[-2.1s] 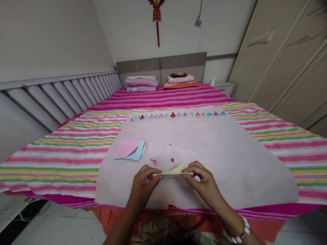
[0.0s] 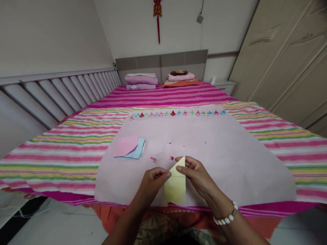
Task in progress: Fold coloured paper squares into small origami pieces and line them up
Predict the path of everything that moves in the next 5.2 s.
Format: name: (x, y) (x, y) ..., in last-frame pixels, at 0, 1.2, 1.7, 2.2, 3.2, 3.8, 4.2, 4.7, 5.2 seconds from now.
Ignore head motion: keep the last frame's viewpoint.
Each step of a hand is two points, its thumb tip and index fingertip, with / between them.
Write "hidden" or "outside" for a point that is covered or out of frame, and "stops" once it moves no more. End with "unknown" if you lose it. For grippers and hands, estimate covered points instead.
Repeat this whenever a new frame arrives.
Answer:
yellow paper square: (176, 182) (169, 165) (172, 165) (174, 172) (171, 182) (176, 175) (171, 174) (173, 169) (173, 179)
left hand: (172, 172)/(171, 175) (163, 165)/(163, 171) (168, 171)/(166, 173) (169, 178)/(166, 179) (171, 173)/(170, 179) (170, 174)/(169, 179) (172, 176)/(173, 179) (162, 168)/(161, 165) (169, 174)/(170, 176)
right hand: (177, 167)/(176, 160) (176, 173)/(177, 174) (177, 172)/(182, 174) (174, 175)/(176, 175) (170, 180)/(177, 185) (174, 172)/(179, 179) (172, 173)/(177, 180) (176, 166)/(179, 175) (175, 165)/(172, 174)

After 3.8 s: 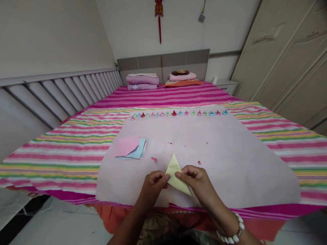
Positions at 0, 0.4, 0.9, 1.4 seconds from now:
yellow paper square: (176, 176) (172, 175) (174, 169) (174, 179)
left hand: (170, 174)/(169, 180) (173, 176)/(174, 180) (162, 168)/(162, 166) (169, 174)/(170, 176)
right hand: (175, 173)/(180, 179) (172, 174)/(177, 181) (177, 167)/(179, 175) (175, 165)/(173, 175)

